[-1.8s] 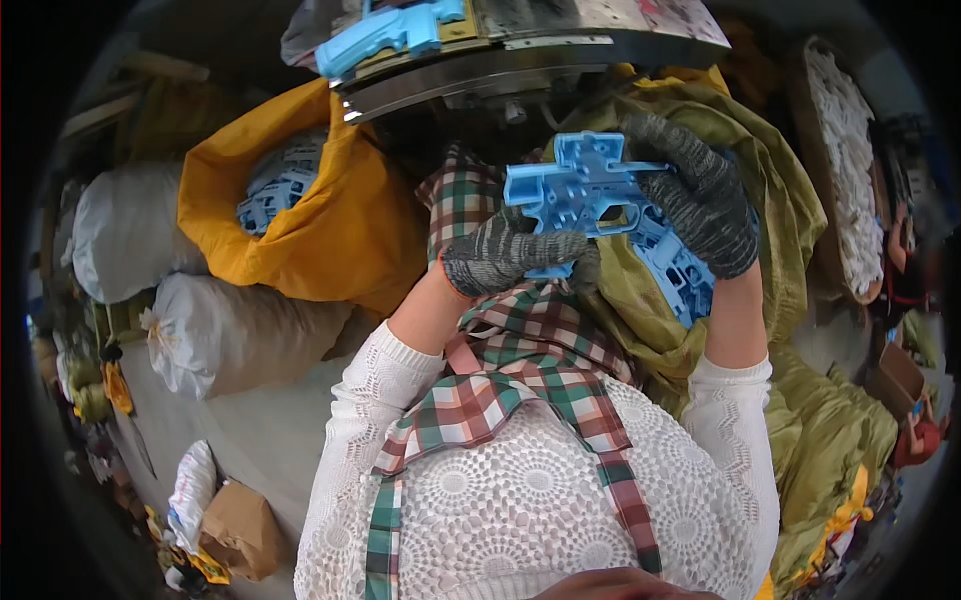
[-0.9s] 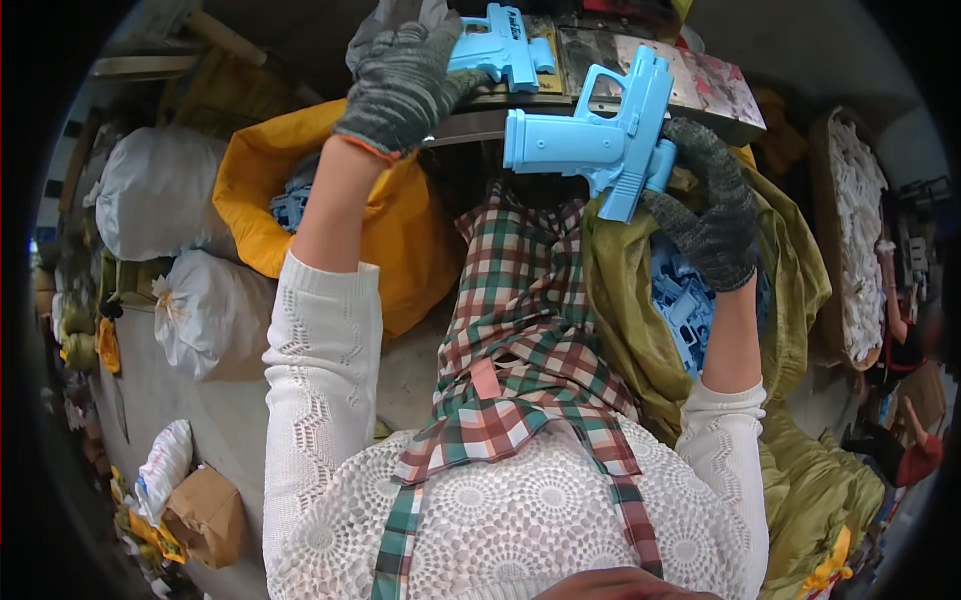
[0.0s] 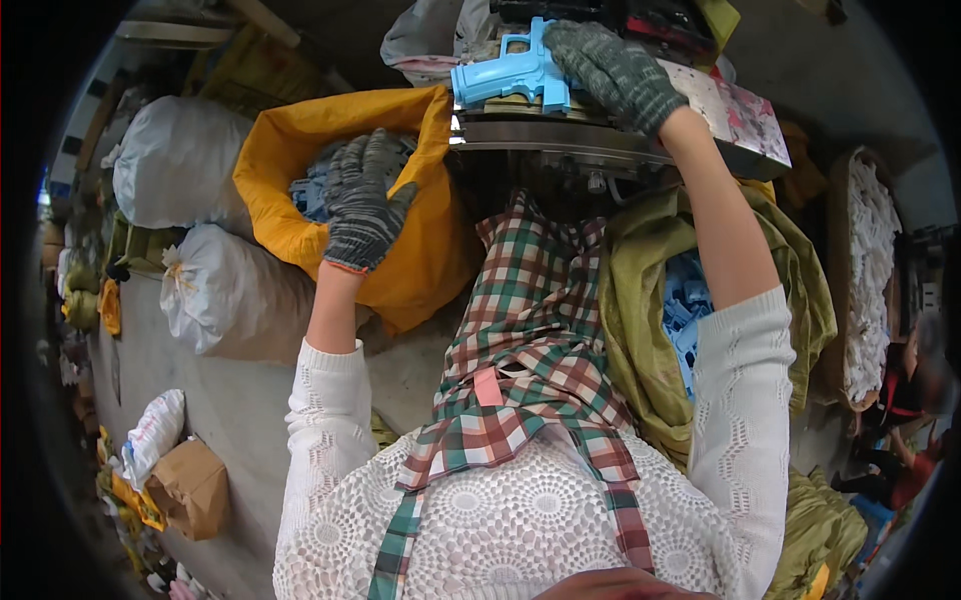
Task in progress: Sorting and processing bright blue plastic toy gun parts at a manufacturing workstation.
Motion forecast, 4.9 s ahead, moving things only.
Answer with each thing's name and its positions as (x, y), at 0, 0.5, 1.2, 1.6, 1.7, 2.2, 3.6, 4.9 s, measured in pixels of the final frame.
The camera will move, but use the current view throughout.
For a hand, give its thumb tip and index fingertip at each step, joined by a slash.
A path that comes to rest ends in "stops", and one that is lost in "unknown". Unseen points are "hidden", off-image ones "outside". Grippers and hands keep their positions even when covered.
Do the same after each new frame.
blue toy gun shell: (520, 72) (525, 74) (525, 74) (525, 74) (525, 74) (525, 74) (525, 74) (397, 167)
blue toy gun shell: hidden hidden hidden (675, 317) (667, 313) (613, 314) (648, 247) (526, 74)
left hand: (403, 185)/(378, 133) (401, 218)/(392, 188) (439, 239)/(434, 219) (492, 250)/(492, 228) (512, 257)/(514, 232) (619, 325)/(629, 280) (512, 230)/(520, 212) (376, 219)/(348, 188)
right hand: (567, 63)/(546, 36) (750, 248)/(742, 234) (688, 355)/(701, 321) (671, 332)/(679, 311) (666, 325)/(671, 302) (632, 323)/(616, 290) (664, 302)/(684, 267) (595, 87)/(593, 46)

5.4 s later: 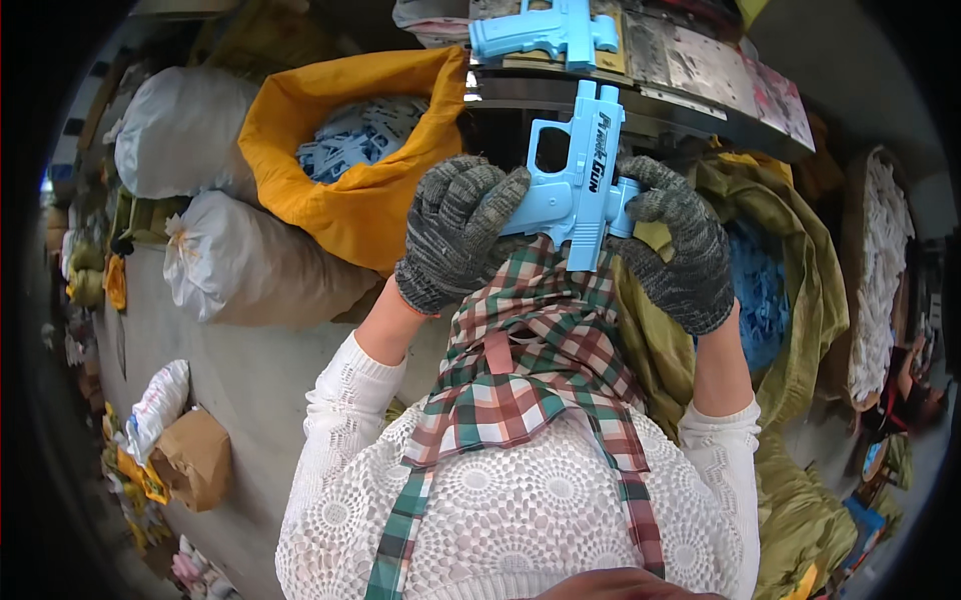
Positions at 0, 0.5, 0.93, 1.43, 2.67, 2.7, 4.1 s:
blue toy gun shell: (577, 187) (599, 200) (658, 157) (657, 119) (546, 37) stops
left hand: (526, 233)/(522, 178) (542, 239)/(546, 181) (519, 92)/(480, 22) (512, 65)/(513, 13) (431, 229)/(431, 184) (436, 238)/(437, 195) (514, 111)/(502, 81)
right hand: (613, 246)/(629, 203) (634, 247)/(651, 210) (684, 218)/(713, 187) (688, 178)/(717, 140) (731, 279)/(735, 265) (727, 295)/(731, 273) (683, 235)/(714, 184)

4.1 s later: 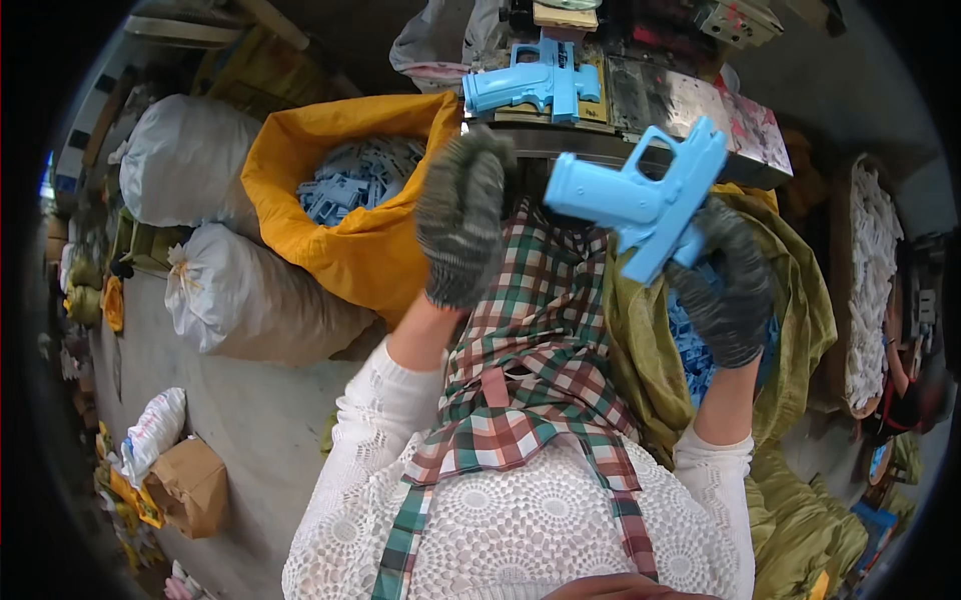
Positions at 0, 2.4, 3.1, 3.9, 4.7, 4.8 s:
blue toy gun shell: (649, 201) (537, 91) (552, 75) hidden hidden hidden
blue toy gun shell: hidden (580, 281) (639, 217) (539, 86) stops
left hand: (506, 165)/(494, 135) (557, 241)/(567, 233) (529, 96)/(517, 46) (415, 235)/(402, 191) (481, 295)/(483, 256) (479, 298)/(481, 258)
right hand: (665, 271)/(691, 222) (624, 316)/(647, 237) (665, 272)/(687, 226) (689, 183)/(683, 156) (679, 325)/(676, 306) (681, 328)/(676, 312)

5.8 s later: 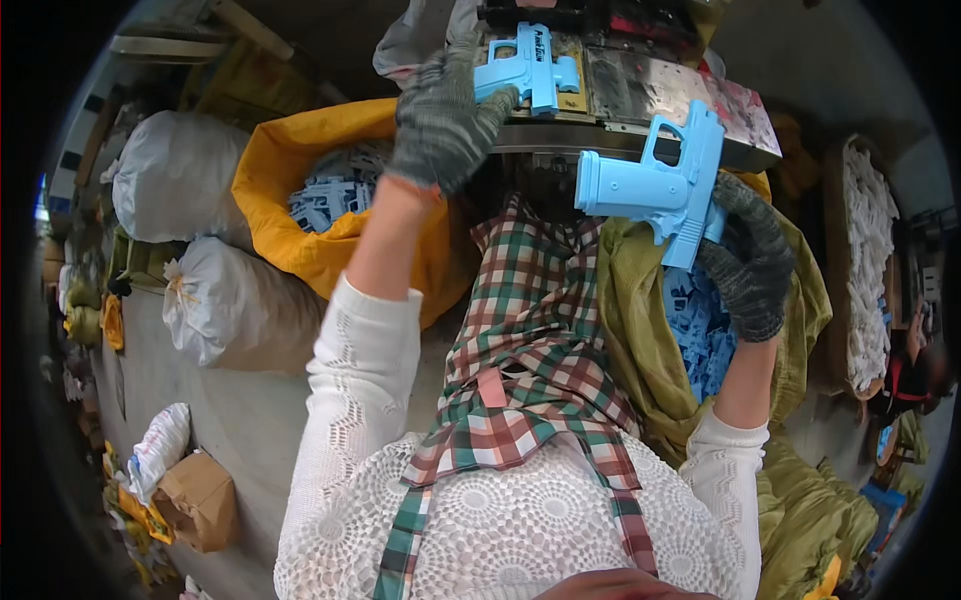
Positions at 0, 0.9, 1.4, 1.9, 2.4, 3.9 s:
blue toy gun shell: (668, 184) (517, 78) (517, 78) (517, 78) (517, 78) hidden
blue toy gun shell: hidden hidden hidden (615, 270) (581, 262) (474, 67)
left hand: (497, 86)/(488, 42) (413, 237)/(400, 200) (490, 299)/(491, 263) (591, 297)/(602, 252) (541, 227)/(552, 208) (443, 280)/(446, 243)
right hand: (691, 245)/(716, 191) (681, 207)/(674, 198) (690, 289)/(704, 267) (641, 294)/(650, 245) (623, 305)/(616, 282) (677, 360)/(687, 315)

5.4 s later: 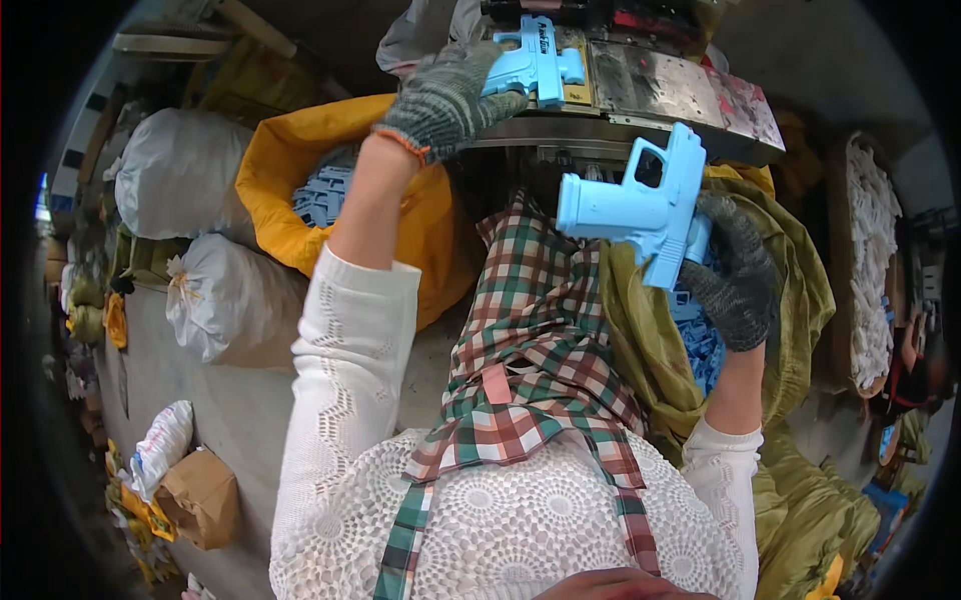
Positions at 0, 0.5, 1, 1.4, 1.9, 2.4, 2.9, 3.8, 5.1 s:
blue toy gun shell: (533, 64) (335, 143) hidden hidden hidden hidden hidden hidden hidden
blue toy gun shell: (649, 208) (527, 66) (517, 70) (517, 70) (517, 70) (517, 70) (525, 67) hidden hidden
blue toy gun shell: hidden hidden hidden hidden (720, 279) (574, 268) (650, 201) (518, 72) (518, 72)
left hand: (502, 90)/(495, 45) (329, 166)/(285, 137) (440, 264)/(435, 230) (472, 289)/(467, 252) (544, 314)/(550, 269) (550, 253)/(555, 243) (505, 88)/(485, 31) (423, 268)/(421, 230) (493, 162)/(486, 137)
right hand: (677, 266)/(703, 207) (577, 92)/(566, 49) (707, 254)/(705, 246) (692, 279)/(709, 246) (745, 299)/(751, 283) (634, 290)/(635, 242) (672, 260)/(695, 202) (702, 200)/(689, 179) (661, 255)/(671, 224)

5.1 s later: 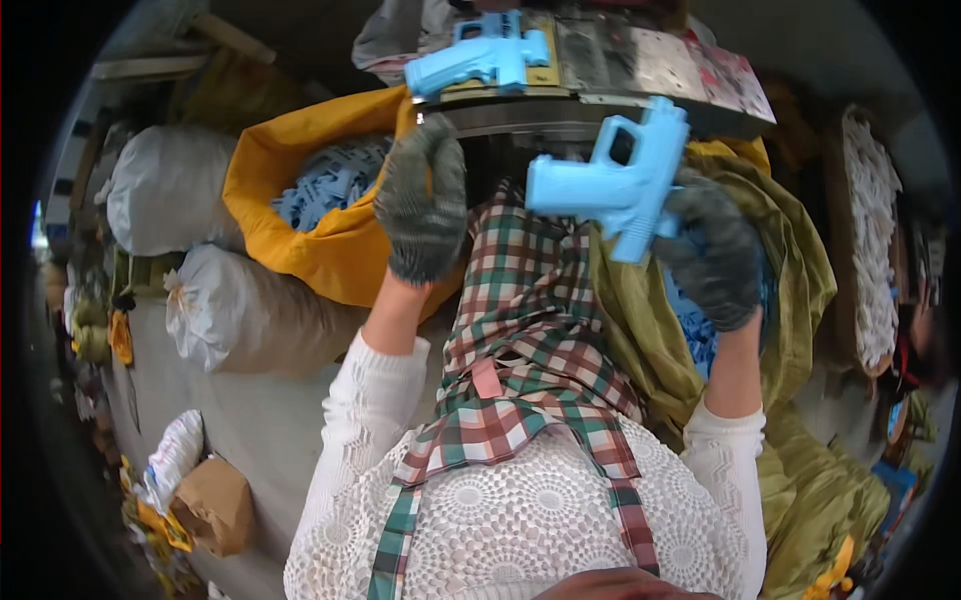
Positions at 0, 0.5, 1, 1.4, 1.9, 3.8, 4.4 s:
blue toy gun shell: (623, 183) (616, 125) (483, 56) (483, 56) (483, 56) (308, 184) hidden
blue toy gun shell: hidden hidden hidden hidden hidden (482, 62) (460, 51)
left hand: (463, 154)/(453, 130) (453, 117)/(434, 65) (347, 204)/(309, 169) (357, 235)/(345, 229) (369, 259)/(350, 241) (316, 194)/(273, 164) (450, 274)/(447, 235)
right hand: (646, 240)/(655, 207) (646, 183)/(664, 127) (573, 88)/(558, 51) (725, 260)/(729, 248) (705, 199)/(713, 190) (523, 66)/(513, 36) (695, 254)/(701, 229)

